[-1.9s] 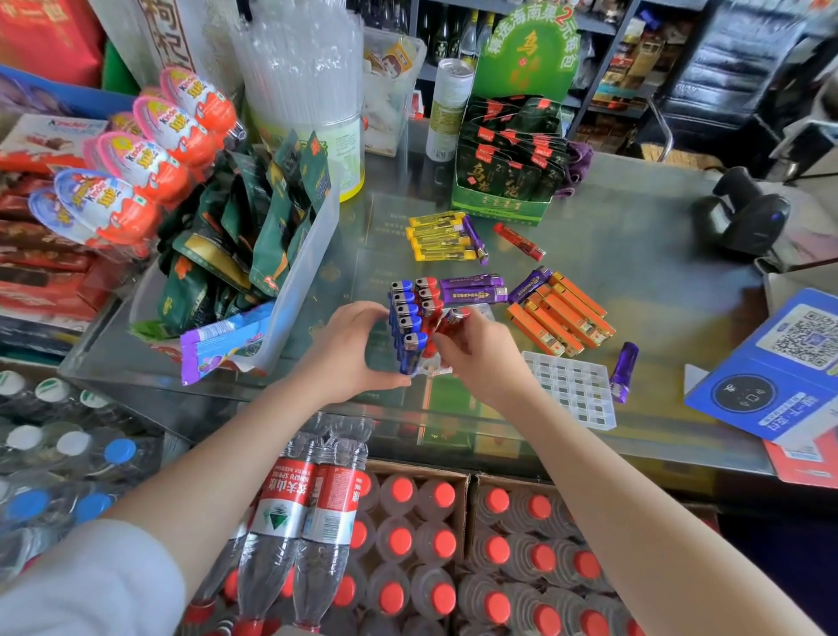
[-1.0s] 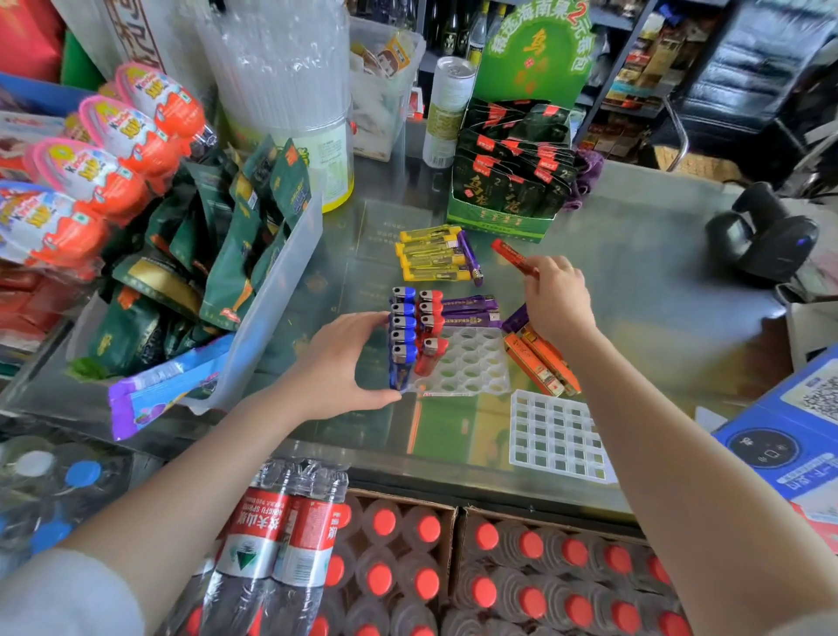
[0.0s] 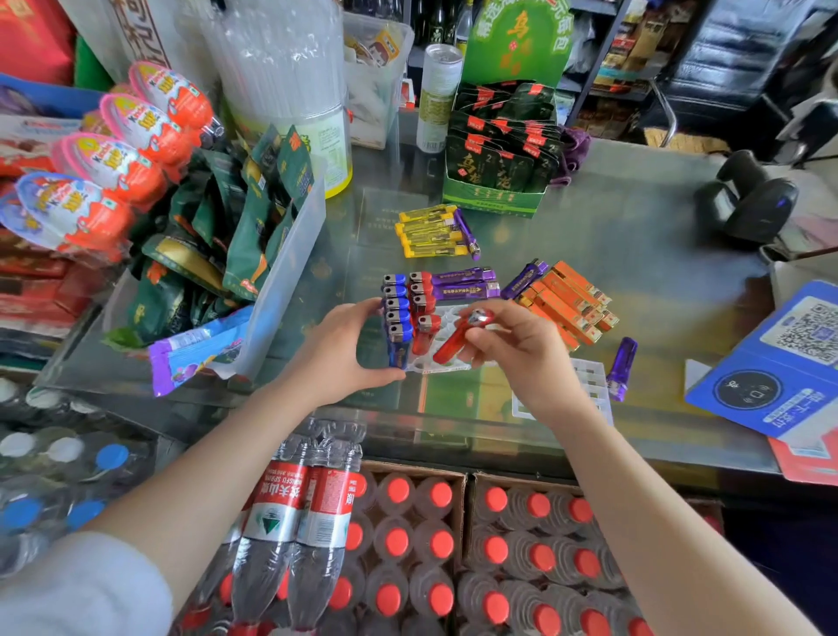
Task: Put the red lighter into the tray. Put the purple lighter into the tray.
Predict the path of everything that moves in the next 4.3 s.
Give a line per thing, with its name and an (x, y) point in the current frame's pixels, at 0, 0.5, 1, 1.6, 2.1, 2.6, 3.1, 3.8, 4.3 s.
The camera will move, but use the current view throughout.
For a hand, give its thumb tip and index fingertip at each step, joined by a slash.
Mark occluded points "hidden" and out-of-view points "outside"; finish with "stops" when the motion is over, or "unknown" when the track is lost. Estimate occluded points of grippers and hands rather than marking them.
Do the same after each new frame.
clear plastic lighter tray: (436, 348) (432, 352) (446, 353) (447, 364) stops
red lighter: (458, 337) (435, 344) (418, 364) stops
purple lighter: (463, 277) (463, 277) (463, 277) (456, 268) (464, 312) (452, 317) (443, 312) (443, 312) (449, 289)
purple lighter: (466, 291) (466, 291) (466, 291) (466, 291) (466, 291) (466, 291) (466, 291) (465, 302) (462, 315)
left hand: (407, 374)/(397, 310) (408, 374)/(395, 306) (397, 387)/(386, 310) stops
right hand: (469, 333)/(462, 316) (435, 345)/(448, 333) (467, 306)/(466, 298) (471, 274)/(472, 266) (485, 299)/(477, 299) (443, 323)/(459, 318) (457, 323)/(458, 283) (469, 310)/(470, 287) (448, 268)/(447, 259)

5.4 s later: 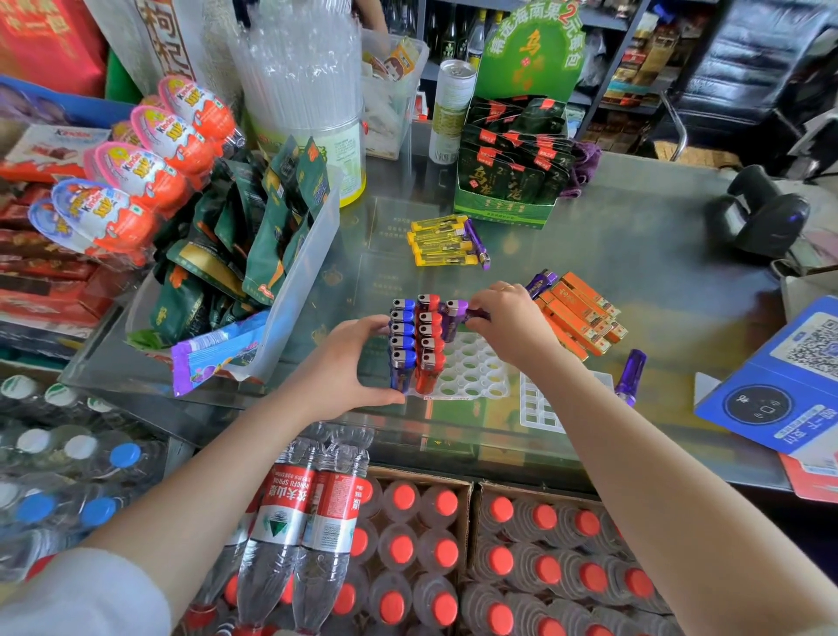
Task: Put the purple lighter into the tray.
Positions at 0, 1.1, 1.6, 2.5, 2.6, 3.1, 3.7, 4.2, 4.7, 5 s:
clear plastic lighter tray: (456, 367) (445, 379) (444, 376) (455, 353) (455, 355) (454, 355) (444, 363) (441, 363) (457, 350) (455, 349)
purple lighter: (477, 313) (449, 333) (445, 327) (452, 304) stops
purple lighter: (477, 243) (477, 243) (477, 243) (476, 238) (479, 243) (498, 320) (459, 334) (447, 323) stops
purple lighter: (541, 283) (541, 283) (541, 283) (541, 283) (541, 283) (541, 283) (541, 283) (541, 283) (518, 294) (492, 259)
left hand: (408, 396)/(402, 319) (398, 400)/(393, 322) (398, 396)/(395, 318) (407, 377)/(410, 311) (406, 376)/(407, 309) (408, 378)/(403, 316) (407, 381)/(404, 323) (406, 381)/(403, 321) (408, 374)/(410, 320) (408, 375)/(407, 313)
right hand: (470, 315)/(470, 302) (445, 345)/(457, 327) (438, 338)/(455, 332) (481, 248)/(483, 249) (492, 253)/(489, 257) (502, 323)/(504, 308) (459, 338)/(461, 321) (441, 333)/(461, 324) (511, 293)/(520, 284) (515, 297)/(488, 279)

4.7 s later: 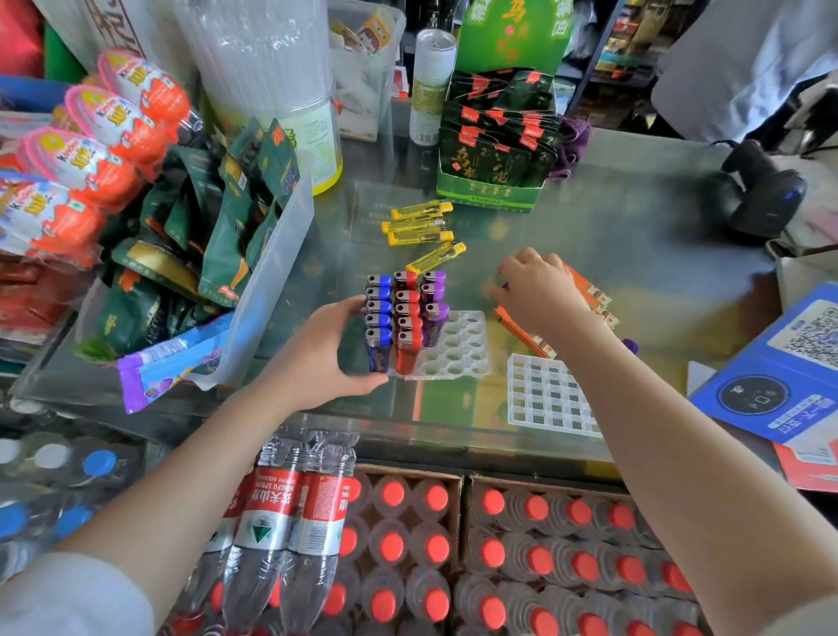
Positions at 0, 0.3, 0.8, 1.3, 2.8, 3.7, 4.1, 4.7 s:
clear plastic lighter tray: (440, 348) (439, 346) (440, 347) (430, 355) (430, 358) (457, 356) (428, 360) (418, 361)
purple lighter: (504, 285) (477, 249) (482, 280) (469, 322) (425, 321) stops
purple lighter: (630, 346) (630, 346) (630, 346) (630, 346) (630, 346) (588, 324) (474, 363) (451, 350)
left hand: (389, 374)/(390, 317) (389, 375)/(387, 309) (391, 374)/(387, 311) (390, 383)/(381, 320) (390, 383)/(383, 319) (408, 385)/(401, 323) (395, 398)/(380, 329) (396, 399)/(378, 326)
right hand: (497, 283)/(508, 273) (502, 288)/(473, 269) (490, 278)/(474, 286) (457, 321)/(451, 306) (422, 359)/(442, 317) (584, 332)/(579, 330) (455, 365)/(457, 359) (421, 358)/(455, 340)

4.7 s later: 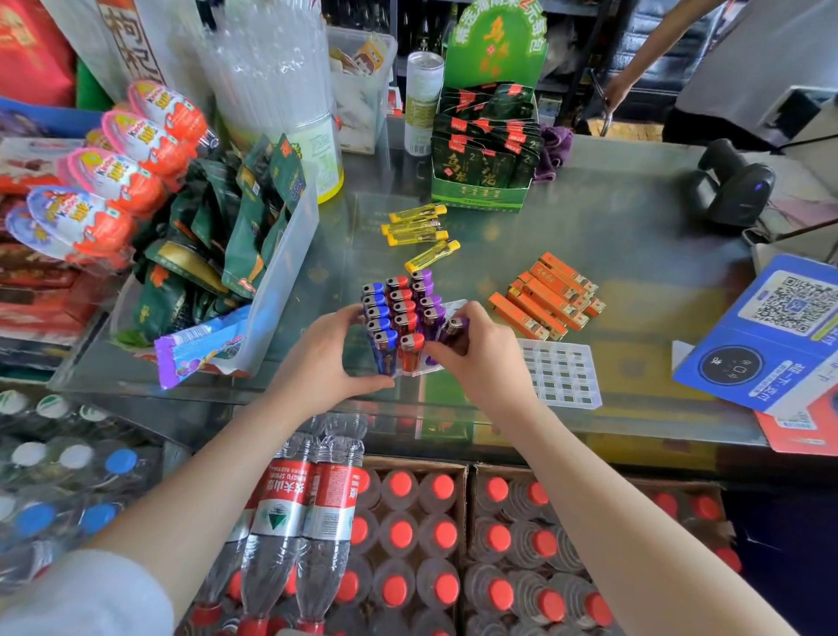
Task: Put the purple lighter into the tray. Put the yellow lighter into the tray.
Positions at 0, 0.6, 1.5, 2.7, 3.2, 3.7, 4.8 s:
clear plastic lighter tray: (419, 346) (419, 344) (412, 324) stops
purple lighter: (449, 333) (437, 336) (409, 322) stops
yellow lighter: (432, 256) (432, 256) (427, 260) (429, 275) (426, 269) (436, 268) (429, 270)
left hand: (400, 381)/(381, 316) (396, 374)/(379, 306) (373, 351)/(372, 301) (371, 357)/(366, 302) (373, 355)/(366, 294) (373, 351)/(369, 293) (372, 350)/(373, 298)
right hand: (422, 342)/(453, 325) (424, 350)/(449, 344) (448, 255)/(431, 245) (427, 283)/(421, 270) (420, 284)/(421, 272) (420, 272)/(424, 250) (425, 271)/(428, 261)

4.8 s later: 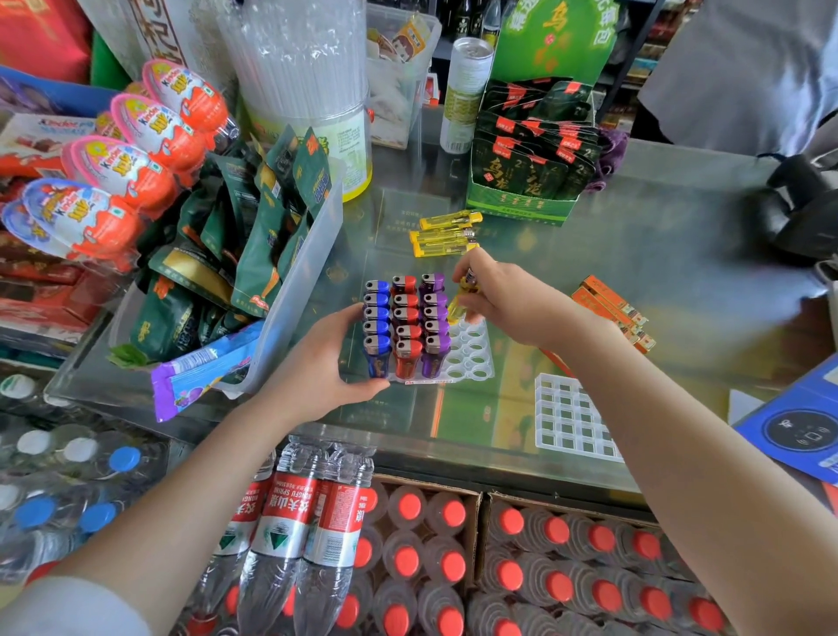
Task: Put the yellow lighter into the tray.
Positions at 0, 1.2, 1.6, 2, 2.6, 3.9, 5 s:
yellow lighter: (444, 249) (460, 268) (473, 339) (461, 354) (474, 304) (462, 300) (467, 294)
yellow lighter: (441, 236) (441, 236) (441, 236) (441, 236) (441, 236) (441, 236) (476, 283)
yellow lighter: (450, 220) (450, 220) (450, 220) (450, 220) (450, 220) (450, 220) (479, 276)
right hand: (457, 293)/(460, 281) (475, 279)/(479, 264) (512, 311)/(495, 301) (468, 368)/(457, 341) (487, 305)/(485, 281) (453, 302)/(469, 296) (510, 283)/(493, 269)

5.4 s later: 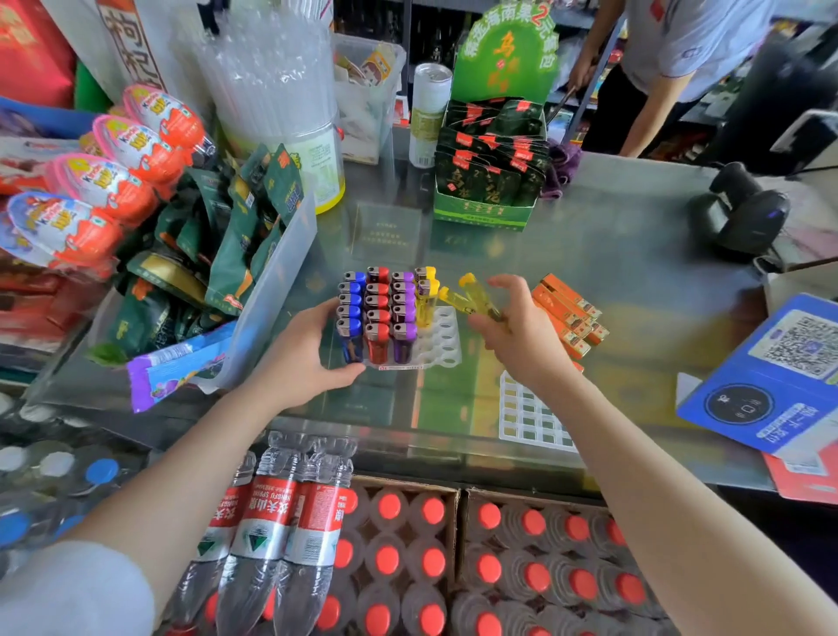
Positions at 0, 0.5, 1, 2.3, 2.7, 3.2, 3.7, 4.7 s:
yellow lighter: (457, 300) (449, 311) (436, 307) (428, 302) stops
yellow lighter: (479, 296) (444, 297) (442, 294) (455, 330) (431, 328) (423, 312) (426, 320) (433, 327)
left hand: (368, 363)/(370, 328) (367, 363)/(371, 321) (368, 363)/(371, 321) (366, 370)/(360, 312) (367, 369)/(364, 316) (369, 368)/(365, 317) (367, 370)/(367, 318) (370, 369)/(368, 323)
right hand: (472, 313)/(479, 287) (434, 319)/(443, 322) (419, 320)/(448, 319) (457, 322)/(461, 321) (440, 333)/(446, 332) (440, 325)/(443, 328) (421, 316)/(423, 299) (429, 337)/(450, 322)

